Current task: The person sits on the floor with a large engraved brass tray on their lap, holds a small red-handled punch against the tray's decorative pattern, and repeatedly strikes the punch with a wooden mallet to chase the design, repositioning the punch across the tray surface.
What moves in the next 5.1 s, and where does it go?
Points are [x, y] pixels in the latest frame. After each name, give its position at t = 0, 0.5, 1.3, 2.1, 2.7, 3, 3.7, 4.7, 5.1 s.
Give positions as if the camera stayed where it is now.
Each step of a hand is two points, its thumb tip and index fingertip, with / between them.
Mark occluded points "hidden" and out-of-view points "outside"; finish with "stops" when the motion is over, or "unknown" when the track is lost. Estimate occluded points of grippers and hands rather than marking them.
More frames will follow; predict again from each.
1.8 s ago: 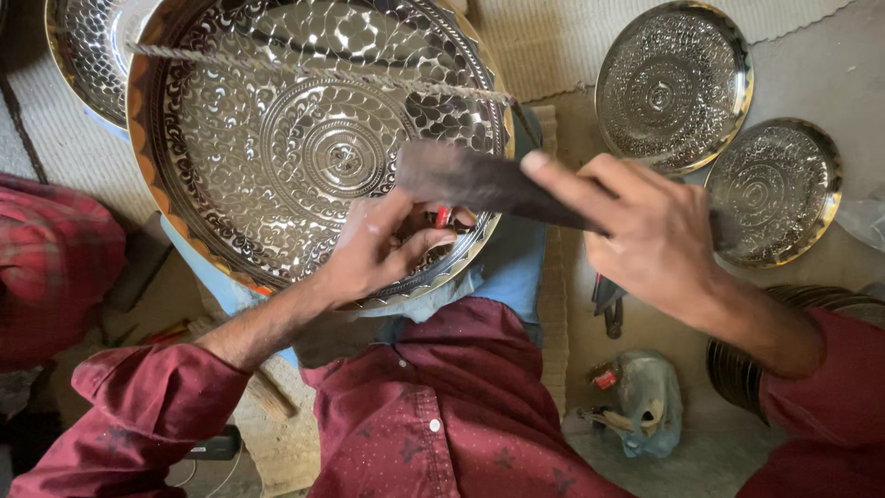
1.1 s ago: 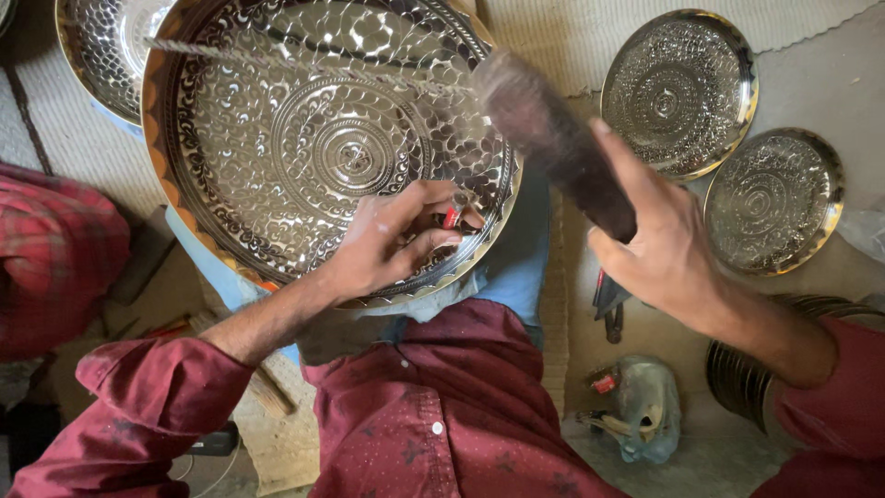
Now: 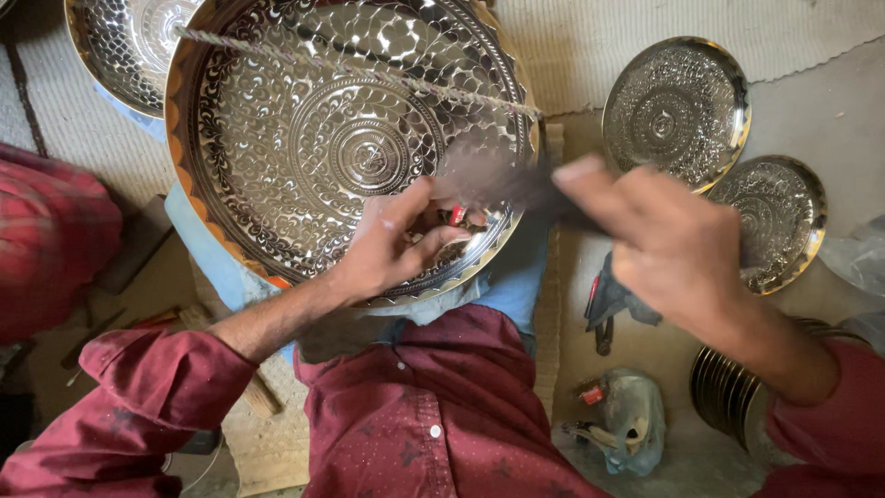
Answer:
dark wooden mallet: [539, 191] [625, 128] [560, 132] [580, 147] [536, 168] [726, 103] [558, 150] [600, 149] [649, 120]
small red-handled punch: [456, 214] [451, 209] [458, 209] [466, 210] [453, 196] [460, 204] [466, 202] stops
left hand: [453, 234]/[458, 203] [458, 223]/[456, 180] [455, 226]/[458, 185] [465, 224]/[468, 183] [459, 211]/[458, 181] [466, 222]/[469, 181] [467, 216]/[469, 175] [465, 217]/[471, 174] [466, 207]/[469, 172]
right hand: [618, 234]/[587, 154] [581, 218]/[604, 144] [614, 208]/[557, 160] [635, 212]/[573, 154] [627, 217]/[577, 150] [611, 190]/[649, 133] [598, 213]/[600, 123] [612, 216]/[620, 129] [613, 217]/[637, 125]

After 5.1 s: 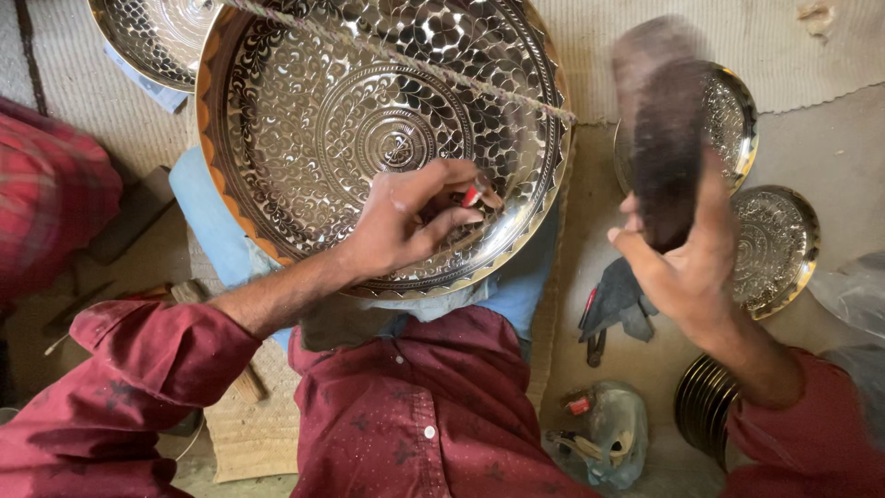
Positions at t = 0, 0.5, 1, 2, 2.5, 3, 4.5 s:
dark wooden mallet: [662, 138] [708, 159] [602, 151] [627, 156] [586, 180] [655, 146] [671, 219]
small red-handled punch: [472, 196] [477, 193] [474, 193] [490, 192] [499, 189] [496, 174] [522, 205]
left hand: [473, 207]/[479, 173] [474, 207]/[486, 173] [471, 200]/[480, 171] [483, 201]/[500, 169] [489, 205]/[506, 169] [498, 189]/[503, 153] [509, 223]/[534, 185]
right hand: [617, 231]/[651, 142] [626, 215]/[705, 163] [595, 228]/[608, 155] [621, 222]/[641, 161] [635, 220]/[658, 157] [634, 224]/[688, 138] [622, 276]/[697, 228]

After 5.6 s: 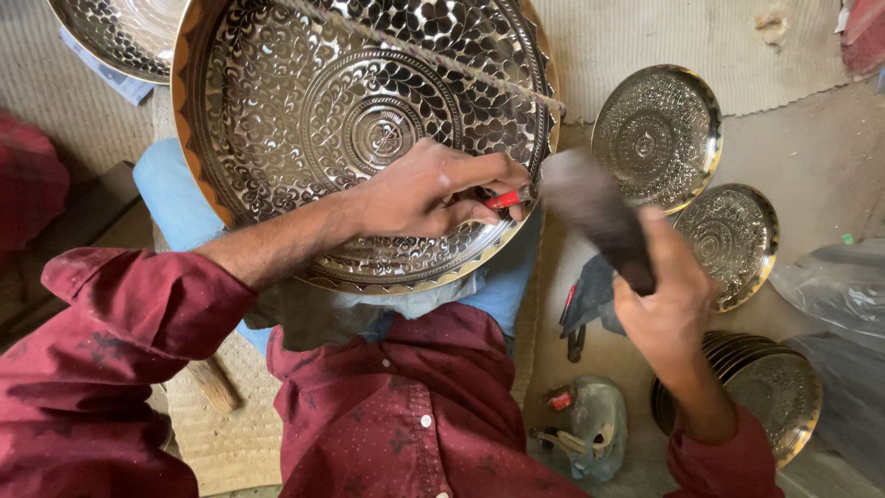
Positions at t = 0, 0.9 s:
dark wooden mallet: [603, 221] [685, 191]
right hand: [626, 263]/[652, 212] [615, 264]/[679, 186]

